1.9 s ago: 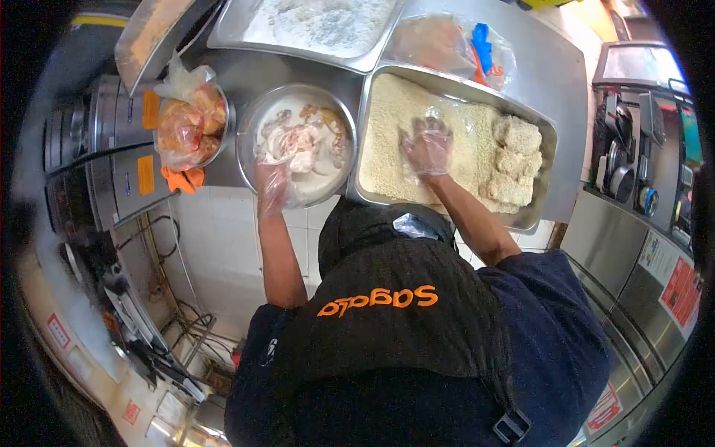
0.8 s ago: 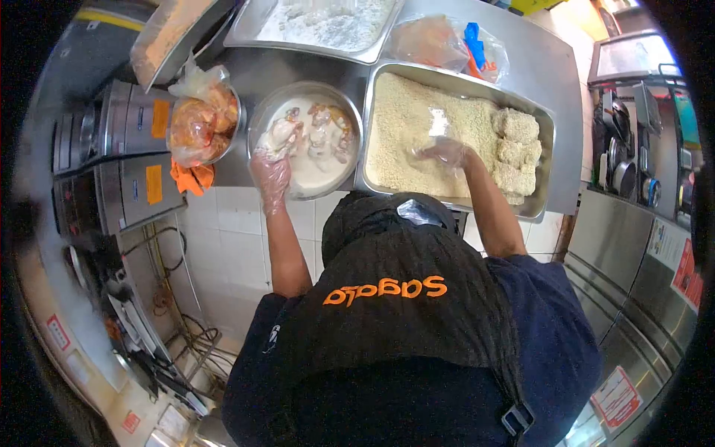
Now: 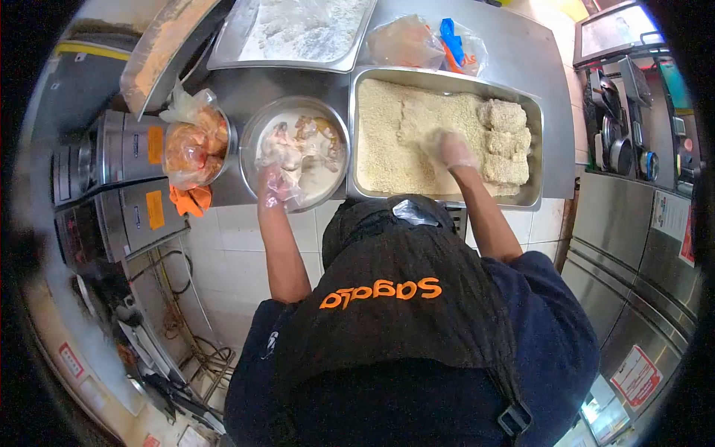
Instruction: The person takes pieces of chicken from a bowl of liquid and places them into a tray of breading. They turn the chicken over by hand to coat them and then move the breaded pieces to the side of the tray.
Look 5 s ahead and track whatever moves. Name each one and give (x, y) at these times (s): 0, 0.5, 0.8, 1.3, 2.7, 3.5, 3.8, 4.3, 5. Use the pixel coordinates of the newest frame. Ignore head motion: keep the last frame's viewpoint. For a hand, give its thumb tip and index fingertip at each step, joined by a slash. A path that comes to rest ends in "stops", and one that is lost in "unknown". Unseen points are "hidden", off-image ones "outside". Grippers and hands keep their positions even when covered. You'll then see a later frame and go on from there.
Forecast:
breaded chicken piece: (417, 121) (417, 121) (417, 121) hidden (423, 147) (426, 119) (426, 119) (432, 122) (432, 133)
left hand: (277, 159)/(277, 154) (281, 152)/(287, 146) (287, 155)/(287, 144) (276, 153)/(285, 146) (275, 157)/(266, 148) (276, 151)/(275, 145) (276, 144)/(284, 137) (283, 150)/(286, 146) (276, 160)/(280, 155)
right hand: (428, 142)/(435, 137) (389, 151)/(386, 148) (412, 125)/(414, 122) (392, 134)/(402, 120) (418, 163)/(414, 151) (411, 155)/(411, 150) (395, 149)/(390, 135) (419, 125)/(427, 119) (431, 125)/(434, 119)

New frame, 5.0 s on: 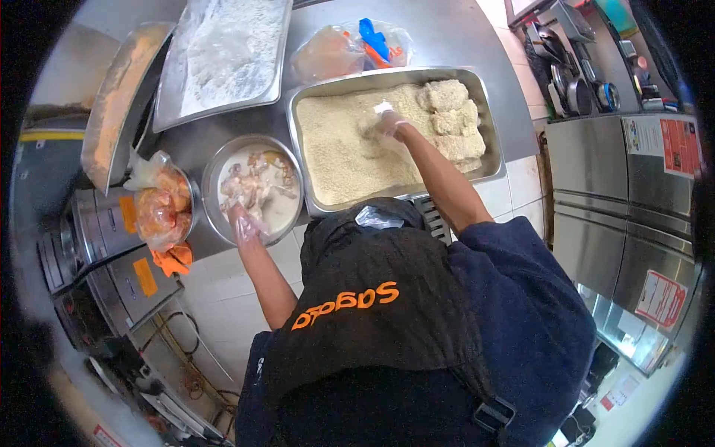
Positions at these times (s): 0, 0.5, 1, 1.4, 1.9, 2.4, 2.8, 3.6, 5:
breaded chicken piece: (378, 134) (429, 102) (447, 95) stops
chicken piece: (246, 193) (240, 194) (237, 199) (227, 202) (226, 196) (336, 140) (349, 145) stops
left hand: (239, 202)/(242, 196) (232, 200)/(237, 195) (232, 201)/(233, 195) (231, 199)/(226, 195) (226, 195)/(229, 182) (335, 156)/(341, 141) (275, 185)/(266, 170) (195, 223)/(210, 186) (263, 196)/(258, 194)
right hand: (374, 126)/(377, 119) (426, 103)/(434, 92) (465, 90)/(470, 86) (326, 146)/(328, 131) (368, 128)/(370, 117) (389, 126)/(394, 117) (381, 128)/(386, 127) (252, 229)/(260, 215) (397, 170)/(399, 161)

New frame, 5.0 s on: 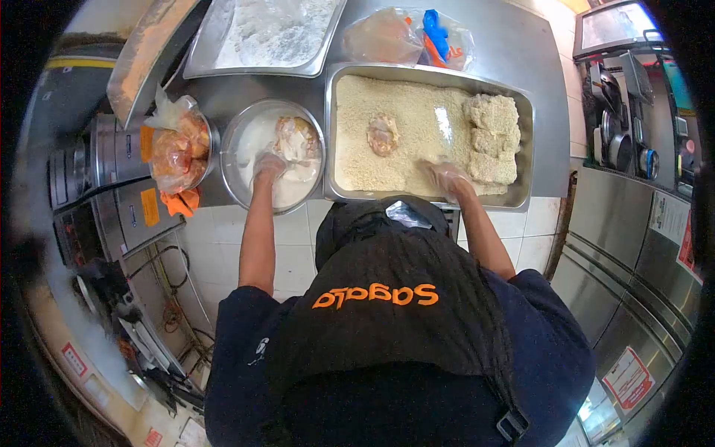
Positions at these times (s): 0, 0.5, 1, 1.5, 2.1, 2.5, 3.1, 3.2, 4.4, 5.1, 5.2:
chicken piece: (382, 134) hidden hidden hidden (403, 148) (410, 119) (403, 114) hidden hidden hidden hidden
chicken piece: hidden (257, 171) (261, 163) (259, 157) (263, 163) (260, 155) (262, 159) (260, 156) (253, 161) (258, 159) (255, 155)
left hand: (283, 160)/(278, 157) (251, 168)/(251, 156) (261, 165)/(258, 155) (265, 153)/(264, 145) (265, 157)/(266, 148) (262, 155)/(266, 147) (255, 166)/(261, 160) (246, 169)/(254, 163) (247, 156)/(251, 150) (252, 154)/(256, 148) (255, 151)/(260, 143)
right hand: (423, 173)/(428, 164) (398, 100)/(412, 96) (365, 131)/(376, 117) (368, 118)/(378, 111) (386, 154)/(399, 149) (404, 136)/(405, 118) (367, 154)/(363, 135) (372, 127)/(372, 131) (376, 135)/(384, 126) (381, 130)/(398, 111) (383, 126)/(402, 110)

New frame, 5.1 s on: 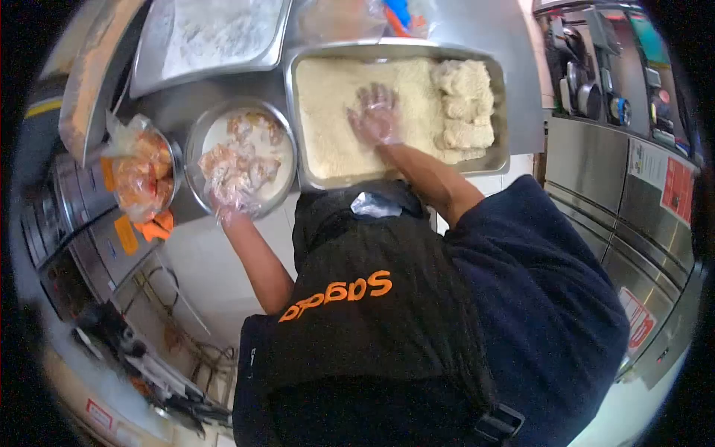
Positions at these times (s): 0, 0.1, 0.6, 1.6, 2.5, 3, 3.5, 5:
chicken piece: hidden hidden (384, 101) (372, 107) (468, 108) stops
chicken piece: (225, 165) (221, 161) (224, 166) (223, 157) (213, 155) (212, 162) (212, 173) (358, 103)
left hand: (218, 162)/(220, 154) (220, 158)/(224, 149) (221, 161)/(219, 153) (216, 164)/(220, 156) (218, 157)/(210, 149) (197, 166)/(201, 152) (213, 176)/(209, 173) (237, 183)/(228, 183)
right hand: (349, 111)/(364, 88) (351, 107)/(368, 87) (382, 112)/(380, 95) (367, 105)/(372, 100) (480, 102)/(485, 97) (336, 112)/(337, 102) (362, 112)/(366, 91) (402, 122)/(402, 122)

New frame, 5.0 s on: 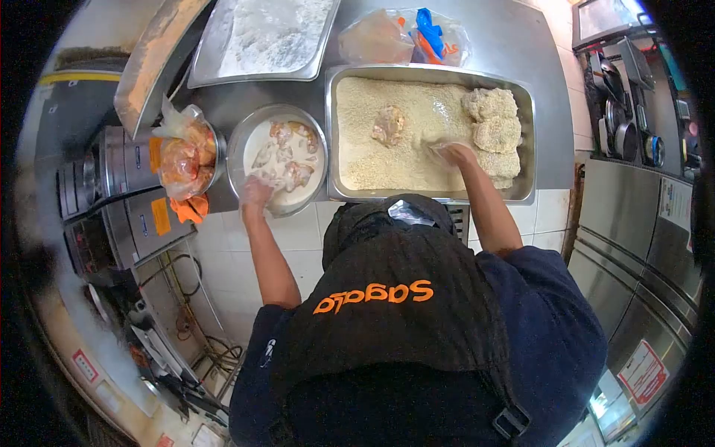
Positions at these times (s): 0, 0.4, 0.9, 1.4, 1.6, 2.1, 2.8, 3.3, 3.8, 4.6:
chicken piece: (388, 125) (388, 125) hidden hidden hidden hidden hidden (404, 121) (402, 122) hidden
chicken piece: (294, 175) (291, 174) (288, 173) (253, 172) (260, 165) (269, 158) (263, 164) (271, 155) (271, 160) (264, 166)
left hand: (272, 183)/(264, 181) (304, 176)/(298, 170) (293, 173)/(294, 163) (261, 173)/(263, 159) (266, 177)/(263, 166) (268, 164)/(269, 149) (264, 163)/(265, 151) (265, 162)/(266, 148) (269, 165)/(262, 153) (252, 162)/(255, 154)
right hand: (431, 145)/(433, 147) (360, 161)/(356, 153) (378, 157)/(373, 149) (372, 116)/(385, 117) (365, 103)/(384, 95) (375, 121)/(383, 117) (374, 134)/(398, 121) (392, 133)/(403, 124) (395, 157)/(402, 156) (384, 107)/(400, 102)

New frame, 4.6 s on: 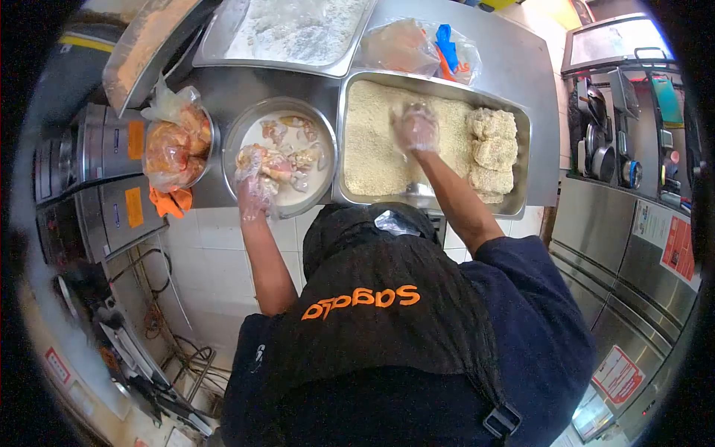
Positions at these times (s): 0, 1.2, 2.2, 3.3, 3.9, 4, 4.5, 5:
chicken piece: hidden (429, 160) (496, 176) stops
chicken piece: (263, 162) (264, 156) (246, 165) (391, 139) (391, 139) (391, 139) hidden hidden
left hand: (257, 157)/(259, 149) (260, 175)/(266, 166) (239, 178)/(234, 167) (321, 162)/(323, 148) (314, 175)/(300, 172) (319, 170)/(307, 169) (287, 163)/(284, 149) (274, 162)/(273, 155)
right hand: (396, 116)/(410, 112) (429, 169)/(441, 155) (357, 141)/(353, 150) (435, 120)/(437, 121) (432, 153)/(422, 158) (441, 133)/(425, 138) (367, 118)/(379, 118) (373, 117)/(387, 110)

